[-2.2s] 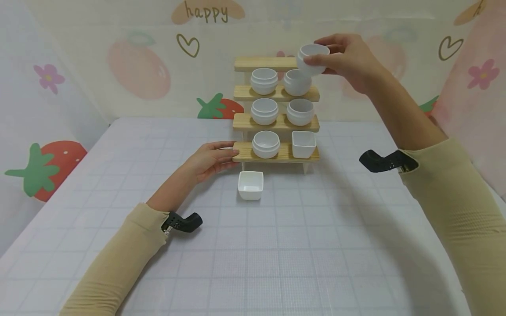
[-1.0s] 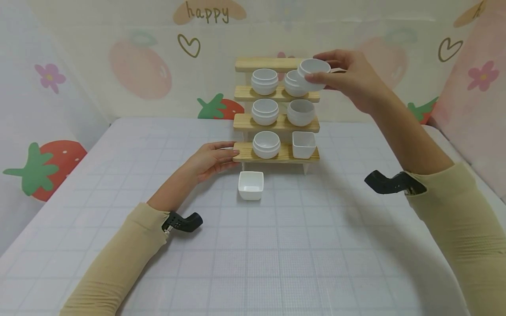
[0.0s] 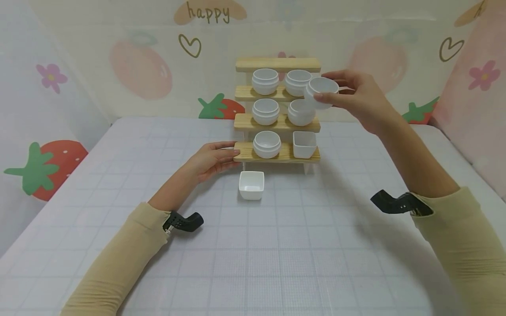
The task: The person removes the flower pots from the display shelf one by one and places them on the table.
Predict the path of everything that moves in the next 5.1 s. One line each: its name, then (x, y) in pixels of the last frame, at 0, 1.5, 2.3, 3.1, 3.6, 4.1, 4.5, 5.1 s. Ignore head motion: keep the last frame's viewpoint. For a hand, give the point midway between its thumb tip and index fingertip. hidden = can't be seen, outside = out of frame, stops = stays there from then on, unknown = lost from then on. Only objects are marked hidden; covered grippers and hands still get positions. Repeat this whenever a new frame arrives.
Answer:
round white flower pot: (321, 92) (323, 117) (320, 130) (313, 143) (307, 148) (303, 153) (298, 157) (293, 165)
right hand: (309, 92) (311, 116) (309, 128) (303, 140) (297, 145) (293, 149) (289, 155) (285, 162)

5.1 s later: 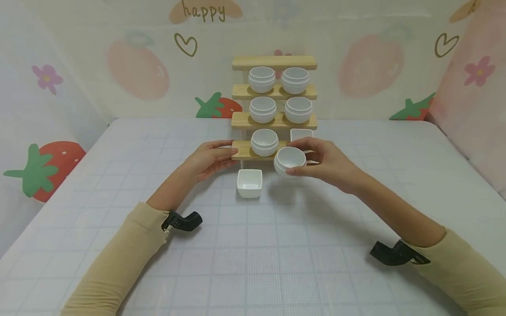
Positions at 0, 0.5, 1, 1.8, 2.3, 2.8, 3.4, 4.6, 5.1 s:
round white flower pot: (290, 162) (287, 168) (283, 176) (281, 182) (279, 184) stops
right hand: (283, 160) (280, 165) (276, 174) (275, 178) (273, 181) (272, 181) (272, 181) (284, 178) (285, 178)

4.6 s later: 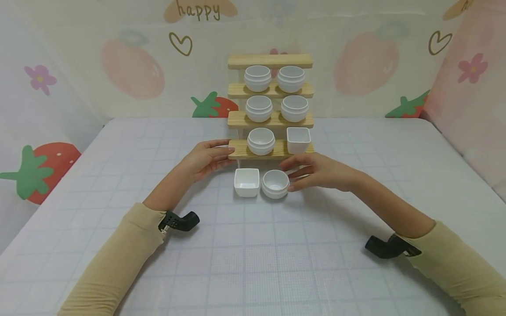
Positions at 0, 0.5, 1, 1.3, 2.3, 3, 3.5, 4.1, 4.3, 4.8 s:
right hand: (281, 177) (282, 177) (285, 173) (288, 169) (287, 149) (282, 132) (278, 119) (276, 109) (275, 105) (274, 96)

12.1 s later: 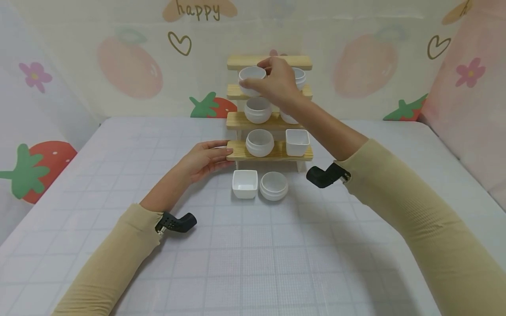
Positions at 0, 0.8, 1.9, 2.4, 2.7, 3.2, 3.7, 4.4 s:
round white flower pot: (252, 81) (258, 88) (263, 94) (268, 98) (272, 101) (277, 107) (284, 115) (295, 123)
right hand: (247, 81) (251, 87) (257, 93) (262, 98) (265, 100) (270, 106) (276, 114) (286, 121)

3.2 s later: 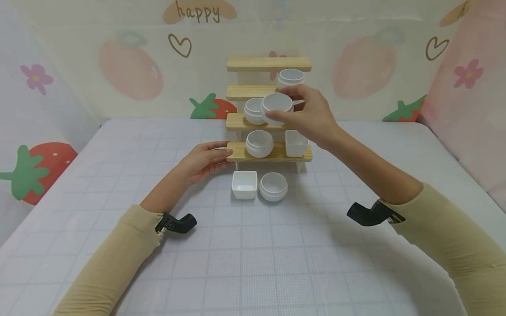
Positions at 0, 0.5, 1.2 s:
round white flower pot: (277, 108) (283, 116) (294, 124)
right hand: (269, 107) (275, 115) (285, 122)

